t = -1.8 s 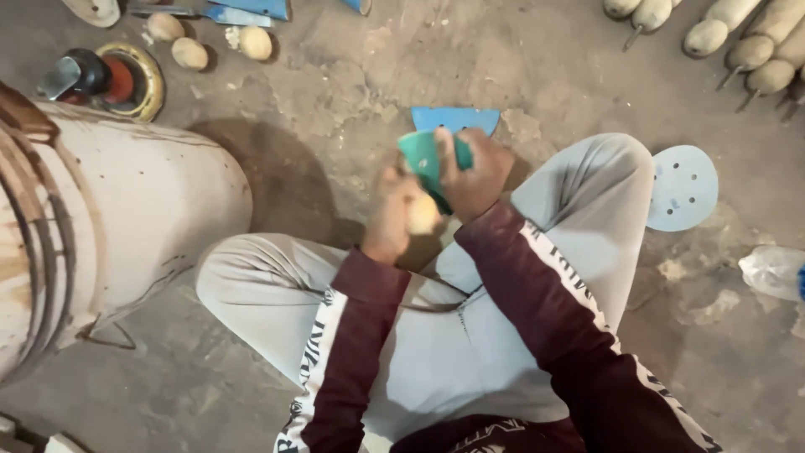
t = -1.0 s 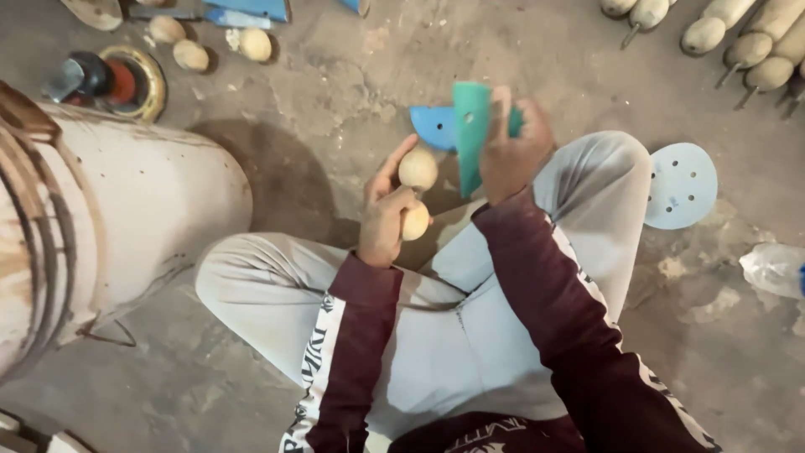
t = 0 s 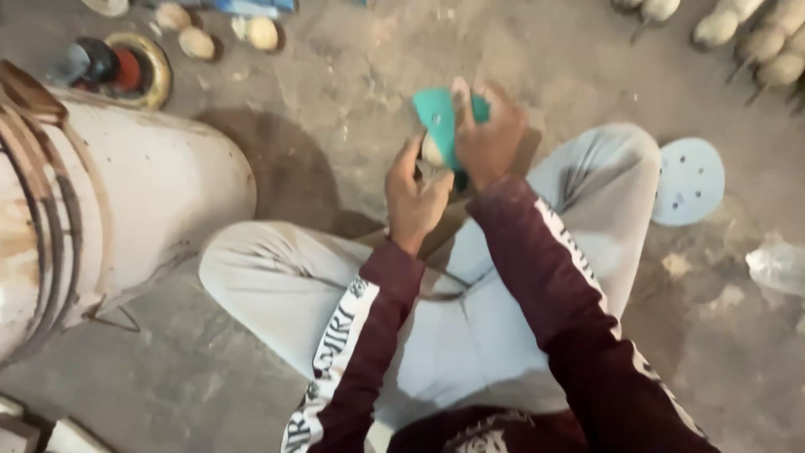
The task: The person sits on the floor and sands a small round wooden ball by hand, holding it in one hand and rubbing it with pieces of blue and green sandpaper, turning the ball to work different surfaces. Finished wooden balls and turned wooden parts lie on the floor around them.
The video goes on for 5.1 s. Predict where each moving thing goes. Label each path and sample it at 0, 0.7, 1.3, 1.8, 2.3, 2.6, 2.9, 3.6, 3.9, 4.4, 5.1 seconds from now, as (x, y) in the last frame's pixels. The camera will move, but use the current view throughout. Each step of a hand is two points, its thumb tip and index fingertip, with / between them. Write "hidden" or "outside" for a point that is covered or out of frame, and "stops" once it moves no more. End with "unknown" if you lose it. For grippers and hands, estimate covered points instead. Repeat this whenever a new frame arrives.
green folded sandpaper: (444, 123) (447, 162) (438, 164) (442, 165) (435, 166) (452, 152) (464, 151) (463, 147) (465, 143) (478, 135) (468, 130)
joined pair of wooden balls: (433, 161) (429, 196) (425, 194) (425, 181) (423, 191) (438, 188) (434, 179) (438, 177) (443, 179) (451, 172) (451, 166)
left hand: (443, 177)/(437, 141) (426, 184)/(432, 153) (444, 193)/(439, 151) (459, 195)/(438, 143) (460, 206)/(433, 145) (465, 204)/(441, 144) (462, 195)/(434, 135) (429, 148)/(447, 137) (436, 152)/(448, 128) (460, 192)/(449, 118) (477, 192)/(412, 101)
right hand: (451, 98)/(465, 114) (458, 121)/(469, 139) (455, 130)/(469, 142) (467, 125)/(473, 137) (463, 123)/(474, 138) (463, 121)/(476, 142) (486, 109)/(477, 134) (484, 109)/(483, 124) (486, 109)/(484, 124) (506, 110)/(489, 132) (480, 105)/(487, 125)

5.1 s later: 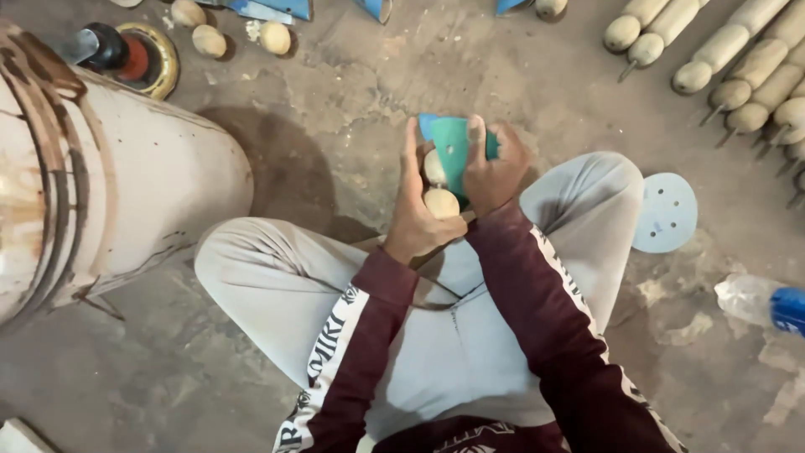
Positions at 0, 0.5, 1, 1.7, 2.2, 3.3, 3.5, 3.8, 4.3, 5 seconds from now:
green folded sandpaper: (455, 151) (463, 149) (460, 146) (481, 151) (448, 195) (437, 177) (451, 156) (448, 157) (442, 174) (467, 155)
joined pair of wooden balls: (439, 186) (454, 196) (448, 197) (441, 201) (428, 199) (418, 201) (430, 200) (431, 204) (423, 196) (450, 211)
left hand: (464, 212)/(403, 120) (468, 227)/(422, 133) (463, 221)/(405, 127) (462, 225)/(402, 134) (438, 198)/(422, 138) (439, 218)/(429, 153) (450, 221)/(435, 155) (452, 222)/(428, 161) (448, 221)/(429, 157) (467, 235)/(450, 159)
right hand: (468, 128)/(472, 147) (481, 125)/(482, 143) (471, 120)/(472, 129) (508, 107)/(494, 131) (444, 143)/(430, 159) (447, 143)/(466, 156) (456, 128)/(476, 146) (455, 128)/(474, 146) (454, 141)/(470, 158) (474, 128)/(488, 148)

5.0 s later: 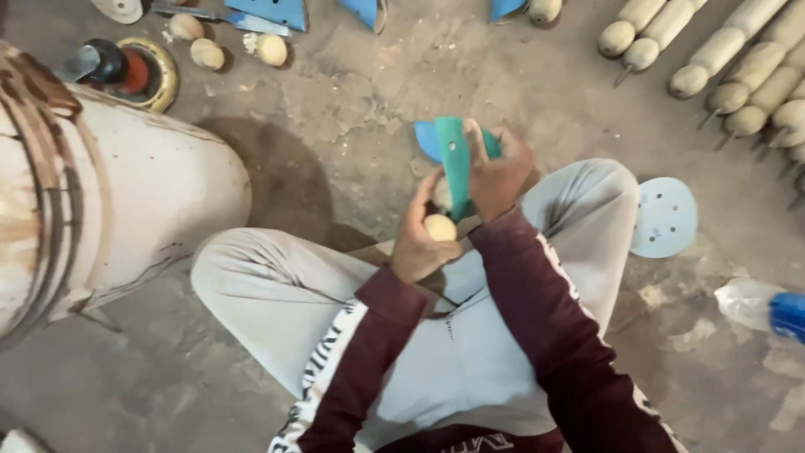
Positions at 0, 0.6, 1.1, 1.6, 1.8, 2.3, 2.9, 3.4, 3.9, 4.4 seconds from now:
green folded sandpaper: (457, 159) (448, 184) (421, 202) (429, 173) (436, 162) (431, 156) (440, 162) (466, 161) (459, 160) (427, 176)
joined pair of wooden balls: (440, 214) (418, 193) (390, 194) (400, 194) (404, 195) (415, 193) (426, 200) (424, 213) (432, 205) (405, 197)
left hand: (458, 238)/(439, 163) (439, 221)/(414, 146) (421, 210)/(399, 153) (395, 204)/(405, 149) (402, 206)/(410, 149) (426, 200)/(416, 151) (456, 209)/(428, 164) (442, 225)/(429, 170) (401, 212)/(425, 157) (425, 211)/(406, 148)
right hand: (462, 131)/(477, 151) (469, 136)/(462, 151) (426, 156)/(407, 168) (434, 137)/(429, 145) (452, 126)/(451, 143) (435, 133)/(447, 145) (443, 145)/(455, 154) (483, 125)/(480, 139) (478, 127)/(458, 147) (430, 139)/(444, 155)

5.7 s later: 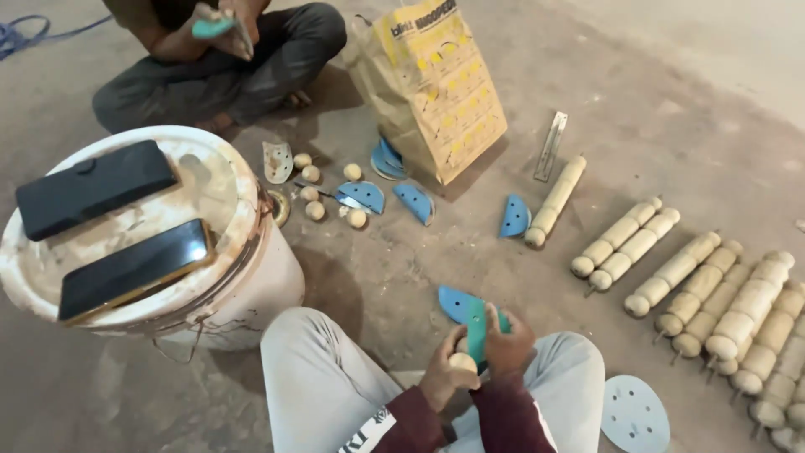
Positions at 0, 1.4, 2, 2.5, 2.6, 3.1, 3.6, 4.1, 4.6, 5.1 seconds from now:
green folded sandpaper: (479, 327) (468, 350) (467, 351) (470, 326) (464, 353) (470, 361) (466, 379) (470, 401) outside (490, 450)
joined pair of wooden balls: (463, 359) (447, 356) (445, 350) (450, 344) (443, 354) (448, 345) (447, 357) (448, 373) (461, 430) (469, 438)
left hand: (471, 379)/(464, 325) (469, 388)/(438, 308) (467, 379)/(430, 302) (470, 375)/(433, 300) (464, 373)/(429, 305) (465, 363)/(431, 309) (462, 366)/(458, 332) (466, 385)/(462, 347) outside/(469, 393) outside/(472, 397)
right hand: (483, 317)/(488, 331) (477, 326)/(482, 340) (480, 319)/(486, 328) (475, 311)/(485, 318) (471, 316)/(480, 321) (476, 335)/(479, 350) (472, 346)/(460, 342) (474, 359)/(460, 358) (487, 410)/(468, 387) (493, 405)/(471, 393)

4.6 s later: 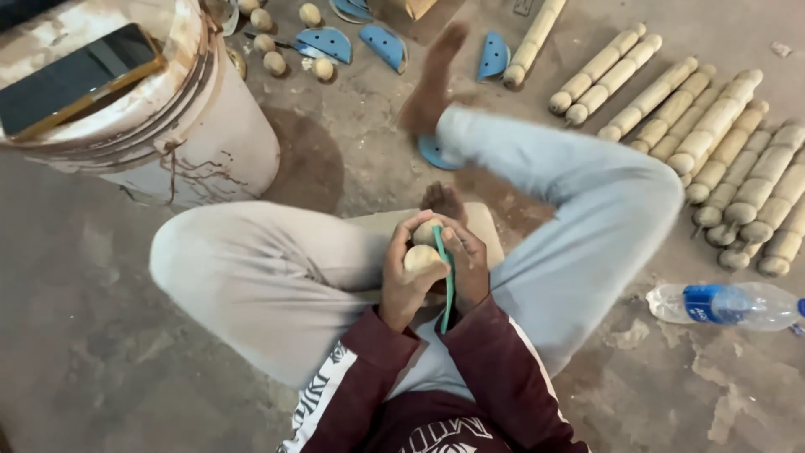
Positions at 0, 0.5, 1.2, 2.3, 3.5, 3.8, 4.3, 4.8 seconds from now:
green folded sandpaper: (447, 277) (452, 270) (470, 212) (477, 177) (490, 188) (510, 196) (488, 207) (494, 223)
joined pair of wooden balls: (424, 249) (432, 258) (450, 198) (464, 205) (466, 205) (476, 192) (459, 196) (450, 199)
left hand: (445, 266)/(430, 218) (454, 279)/(433, 225) (455, 202)/(447, 158) (482, 219)/(455, 166) (479, 216)/(451, 173) (487, 204)/(474, 167) (444, 198)/(463, 175) (430, 201)/(447, 171)
right hand: (447, 233)/(430, 220) (454, 232)/(434, 228) (476, 169)/(453, 166) (469, 156)/(486, 154) (488, 164)/(495, 169) (517, 172)/(495, 179) (499, 179)/(487, 191) (494, 197)/(502, 203)

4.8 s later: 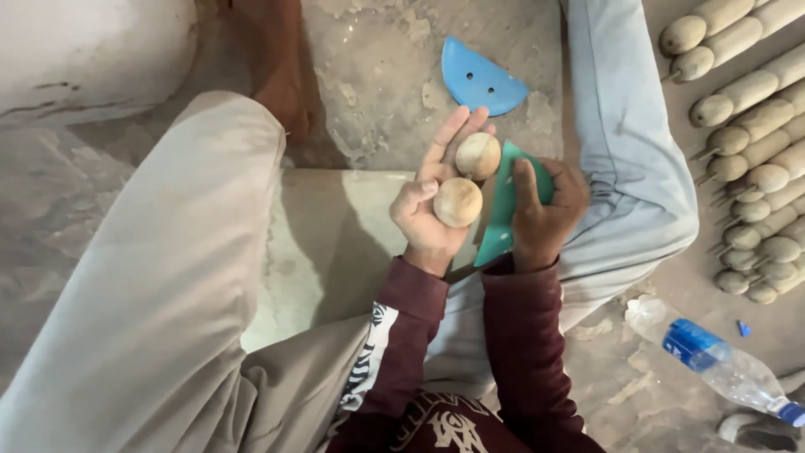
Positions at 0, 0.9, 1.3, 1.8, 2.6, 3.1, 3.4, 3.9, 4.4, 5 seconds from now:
green folded sandpaper: (509, 199) (503, 261) (537, 162) (532, 132) (542, 140) (538, 176) (539, 161) (518, 261) (501, 271) (484, 269)
joined pair of wooden balls: (468, 180) (490, 183) (501, 199) (501, 184) (520, 210) (514, 225) (512, 208) (498, 183) (493, 188) (488, 176)
left hand: (439, 189)/(469, 110) (498, 214)/(501, 124) (517, 239)/(513, 130) (530, 235)/(494, 126) (540, 252)/(493, 131) (543, 257)/(502, 123) (539, 247)/(499, 117) (514, 208)/(488, 107) (481, 199)/(487, 111) (487, 201)/(485, 115)
right hand: (522, 161)/(529, 167) (518, 234)/(491, 173) (564, 130)/(566, 157) (542, 119)/(552, 142) (554, 129)/(564, 139) (563, 132)/(565, 140) (575, 112)/(585, 127) (555, 194)/(521, 179) (504, 236)/(499, 182) (497, 230)/(497, 178)

